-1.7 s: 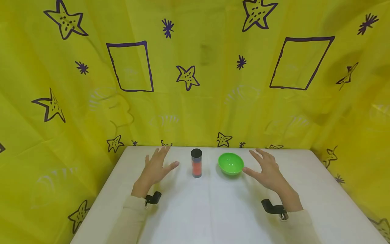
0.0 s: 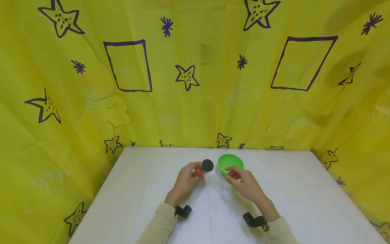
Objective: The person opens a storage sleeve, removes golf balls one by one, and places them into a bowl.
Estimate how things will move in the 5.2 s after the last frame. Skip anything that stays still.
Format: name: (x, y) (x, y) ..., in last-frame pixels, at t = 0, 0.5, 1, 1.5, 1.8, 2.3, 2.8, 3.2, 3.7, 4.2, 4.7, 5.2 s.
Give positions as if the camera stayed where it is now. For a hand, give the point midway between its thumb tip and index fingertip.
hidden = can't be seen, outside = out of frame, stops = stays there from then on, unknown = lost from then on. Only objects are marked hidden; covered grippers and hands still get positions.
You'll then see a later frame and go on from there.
clear plastic storage sleeve: (202, 169) (206, 172) (208, 176) (208, 176) (208, 177) (207, 179) (206, 179) (206, 180) (201, 176) stops
round black cap: (207, 165) (216, 172) (220, 177) (221, 177) (222, 178) (222, 180) (221, 181) (221, 182) (221, 184) (221, 189) (222, 189) (219, 190)
blue golf ball: (203, 169) (209, 172) (213, 176) (214, 177) (215, 177) (214, 179) (214, 180) (214, 181) (209, 176) stops
orange golf ball: (200, 171) (202, 173) (205, 176) (205, 177) (205, 177) (204, 177) (203, 178) (203, 179) (198, 176) stops
orange golf ball: (197, 174) (197, 174) (198, 175) (197, 177) (196, 177) (195, 177) (195, 178) (194, 178) (190, 175) stops
left hand: (206, 171) (208, 174) (209, 177) (209, 179) (209, 179) (208, 180) (208, 181) (207, 181) (203, 178) stops
right hand: (228, 175) (227, 173) (223, 176) (224, 178) (224, 179) (224, 181) (223, 183) (223, 183) (224, 185) (224, 191) (226, 190) (228, 191)

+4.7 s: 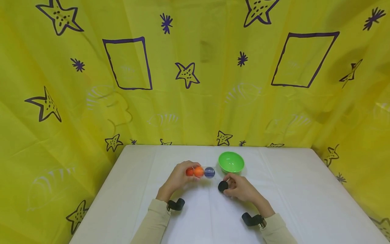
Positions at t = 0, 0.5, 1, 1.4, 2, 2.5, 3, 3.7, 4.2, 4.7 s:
blue golf ball: (210, 173) (210, 173) (210, 173) (213, 174) (216, 175) (222, 177) (224, 177) (225, 177) (226, 177) (229, 173)
orange golf ball: (199, 171) (199, 172) (199, 173) (202, 173) (204, 174) (211, 175) stops
orange golf ball: (190, 172) (190, 172) (191, 173) (193, 173) (195, 173) (200, 173) stops
right hand: (227, 188) (229, 189) (229, 188) (229, 184) (227, 180) (226, 179) (227, 179) (228, 179) (229, 178) (231, 174)

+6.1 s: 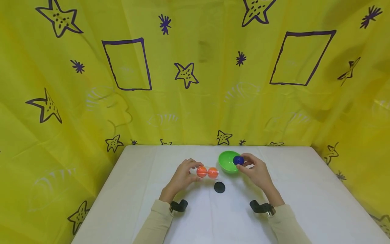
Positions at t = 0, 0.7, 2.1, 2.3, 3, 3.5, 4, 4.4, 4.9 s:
blue golf ball: (238, 161) (234, 157) (232, 160) stops
orange golf ball: (213, 173) (212, 172) (212, 172) (212, 172) (212, 172) (213, 173) (215, 173) (218, 174) (221, 175)
right hand: (242, 161) (238, 157) (236, 160) (237, 160) (242, 160) (234, 171) (226, 175) stops

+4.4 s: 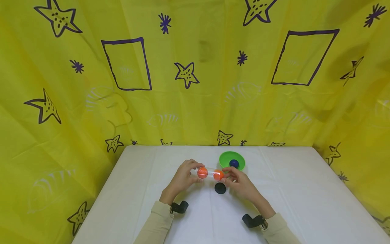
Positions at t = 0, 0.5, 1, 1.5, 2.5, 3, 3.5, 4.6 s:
orange golf ball: (219, 175) (222, 176) (224, 175) (227, 173) (235, 167) (239, 165) (243, 164) (234, 157)
right hand: (225, 177) (225, 177) (226, 177) (230, 174) (238, 169) (242, 167) (245, 165) (237, 157)

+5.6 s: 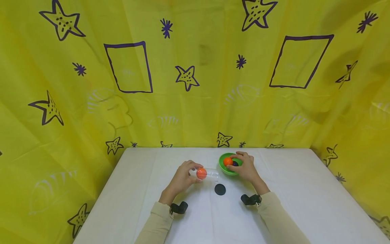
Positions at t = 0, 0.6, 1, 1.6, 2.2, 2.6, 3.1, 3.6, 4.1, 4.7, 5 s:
orange golf ball: (202, 174) (201, 174) (202, 174) (203, 174) (204, 175) (214, 175) (225, 179) (228, 177) (230, 174) (233, 171) (235, 168)
right hand: (232, 162) (232, 164) (239, 163) (227, 178) (223, 179) (223, 179) (224, 180) (228, 179) (231, 175) (235, 172) (237, 170)

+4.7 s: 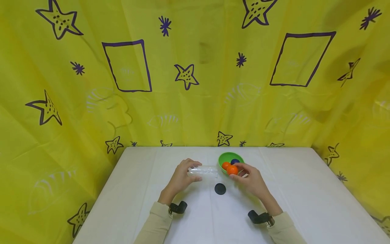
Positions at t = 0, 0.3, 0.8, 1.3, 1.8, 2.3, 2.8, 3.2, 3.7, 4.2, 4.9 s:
clear plastic storage sleeve: (204, 171) (204, 171) (203, 170) (203, 170) (203, 170) (203, 170) (202, 170) (203, 170) (203, 170) (201, 167) (198, 165)
orange golf ball: (233, 170) (235, 168) (236, 163) (235, 156) (232, 154) (230, 155) (228, 155) (226, 159) stops
right hand: (235, 171) (237, 170) (239, 163) (237, 156) (235, 154) (233, 155) (232, 156) (232, 156) (236, 156) (238, 163) (233, 177)

